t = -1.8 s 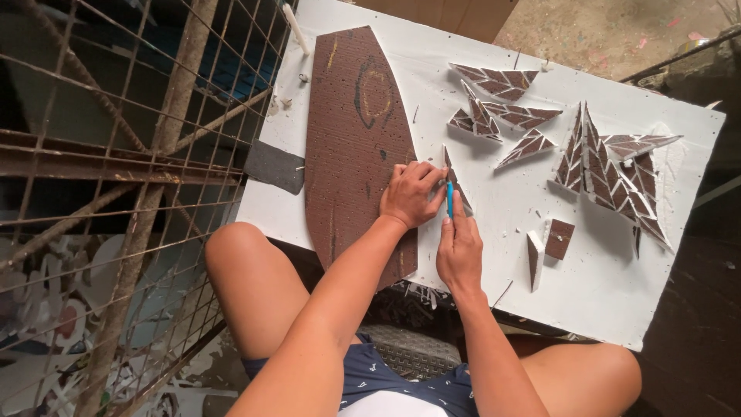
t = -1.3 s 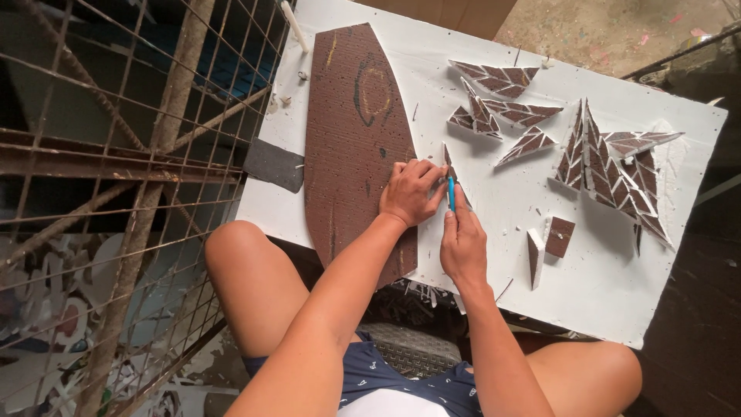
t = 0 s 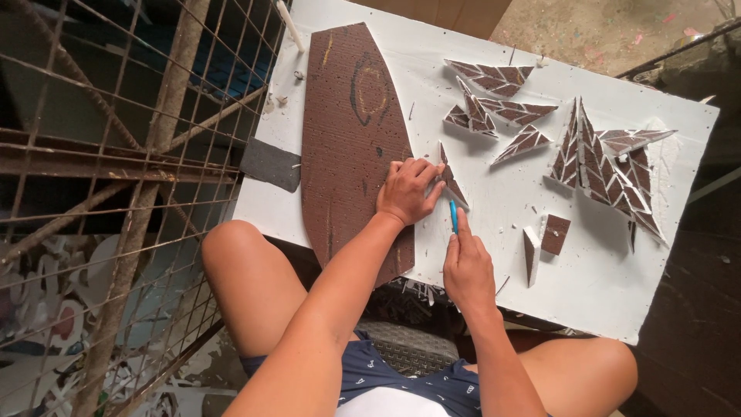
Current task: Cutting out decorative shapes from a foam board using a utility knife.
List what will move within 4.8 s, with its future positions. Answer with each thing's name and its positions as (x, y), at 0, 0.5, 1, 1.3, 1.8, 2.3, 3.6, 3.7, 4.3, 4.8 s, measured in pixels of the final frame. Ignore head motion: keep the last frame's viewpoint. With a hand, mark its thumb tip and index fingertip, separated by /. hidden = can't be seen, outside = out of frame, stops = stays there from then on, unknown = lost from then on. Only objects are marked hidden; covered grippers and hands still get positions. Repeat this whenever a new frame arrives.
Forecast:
blue utility knife: (454, 214) (474, 218) (460, 199) (460, 199) (460, 199) (460, 200) (464, 212) (465, 211) (456, 212) (471, 206)
right hand: (455, 239)/(458, 210) (472, 233)/(481, 210) (464, 213)/(467, 191) (464, 214)/(467, 191) (464, 214)/(466, 192) (465, 216)/(467, 194) (468, 226)/(470, 206) (467, 226)/(470, 205) (457, 228)/(463, 206) (472, 224)/(476, 202)

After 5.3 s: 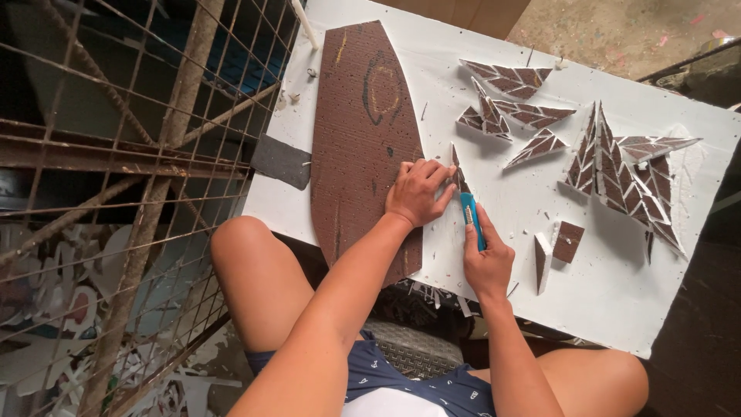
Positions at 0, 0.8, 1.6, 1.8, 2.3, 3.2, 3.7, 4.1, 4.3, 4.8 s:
blue utility knife: (470, 212) (469, 209) (476, 205) (474, 204) (470, 205) (507, 179) (488, 195) stops
left hand: (454, 188)/(448, 179) (454, 188)/(449, 179) (454, 187)/(449, 179) (454, 187)/(448, 179) (454, 187)/(449, 178) (451, 186)/(449, 178) (461, 184)/(453, 170) (436, 195)/(439, 194) (453, 189)/(444, 184) (452, 187)/(451, 191)
right hand: (471, 228)/(476, 206) (471, 222)/(475, 201) (477, 220)/(481, 199) (473, 218)/(478, 198) (470, 218)/(473, 197) (486, 195)/(497, 187) (467, 207)/(485, 205) stops

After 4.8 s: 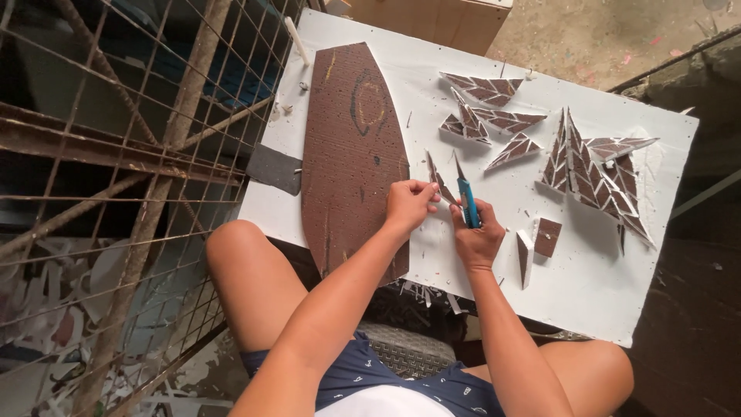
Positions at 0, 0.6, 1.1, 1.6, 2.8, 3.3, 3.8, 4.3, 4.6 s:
blue utility knife: (467, 197) (467, 198) (468, 197) (468, 198) (481, 196) (477, 193) (476, 185) (458, 189) (444, 198)
left hand: (436, 186)/(435, 191) (434, 291)/(418, 280) (447, 184)/(448, 184) (436, 187)/(428, 184) (438, 188)/(432, 177) (436, 217)/(443, 194) (438, 213)/(439, 191) (436, 207)/(433, 185) (435, 208)/(430, 186)
right hand: (451, 207)/(464, 204) (455, 207)/(468, 207) (458, 206)/(469, 206) (456, 205)/(468, 207) (467, 201)/(474, 206) (462, 201)/(473, 208) (468, 201)/(469, 196) (458, 207)/(460, 187) (448, 226)/(447, 194)

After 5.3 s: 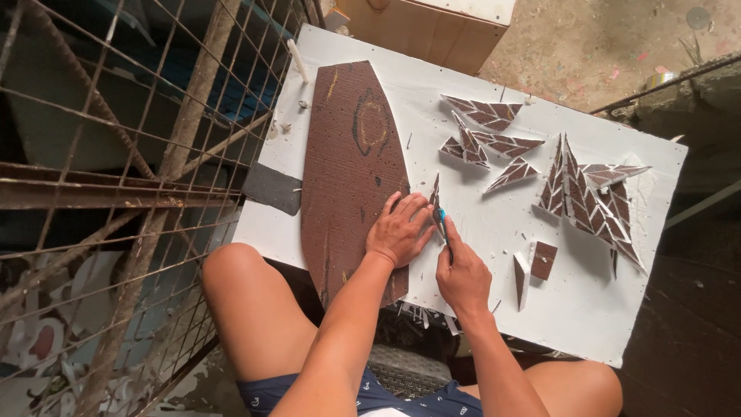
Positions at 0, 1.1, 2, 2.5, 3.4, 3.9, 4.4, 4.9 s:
blue utility knife: (442, 222) (447, 225) (447, 224) (453, 230) (455, 224) (446, 231) (448, 231) (461, 234)
right hand: (449, 250)/(444, 217) (453, 250)/(450, 215) (454, 249)/(451, 215) (456, 251)/(455, 219) (448, 253)/(448, 222) (446, 250)/(446, 222) (458, 255)/(454, 227) (468, 246)/(465, 221)

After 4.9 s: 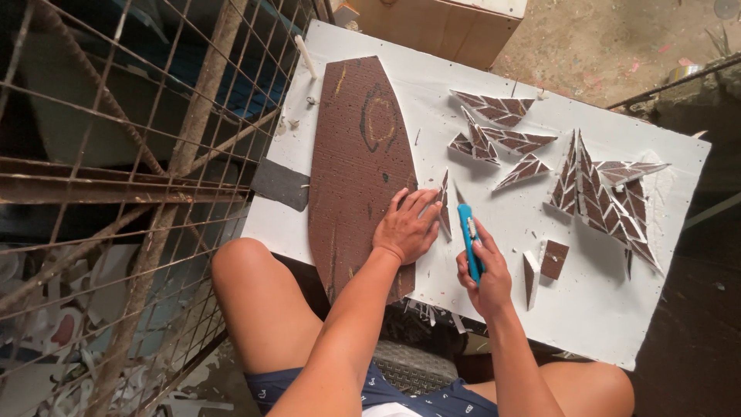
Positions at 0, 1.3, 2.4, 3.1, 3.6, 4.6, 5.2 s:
blue utility knife: (469, 232) (449, 171) (511, 260) (471, 214) (464, 216) (450, 211) (460, 217)
narrow brown foam triangle: (445, 204) (445, 204) (446, 203) (448, 195) (446, 189) stops
right hand: (476, 244)/(473, 218) (443, 195)/(453, 180) (499, 282)/(507, 279) (456, 226)/(459, 229) (457, 240)/(471, 209) (450, 245)/(455, 208) (456, 242)/(466, 210)

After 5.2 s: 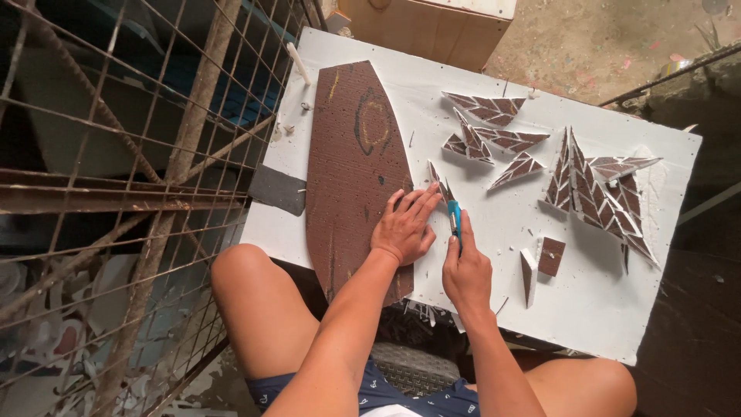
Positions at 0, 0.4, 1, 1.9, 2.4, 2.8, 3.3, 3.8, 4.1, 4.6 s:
blue utility knife: (455, 217) (450, 217) (451, 220) (452, 170) (439, 169) (468, 229) (458, 232) (454, 232) (452, 231) (470, 224)
right hand: (452, 242)/(461, 210) (447, 240)/(454, 211) (452, 241)/(455, 213) (444, 189)/(452, 170) (439, 188)/(440, 171) (456, 253)/(464, 244) (455, 246)/(463, 223) (452, 248)/(459, 224) (451, 245)/(458, 224) (460, 240)/(468, 226)

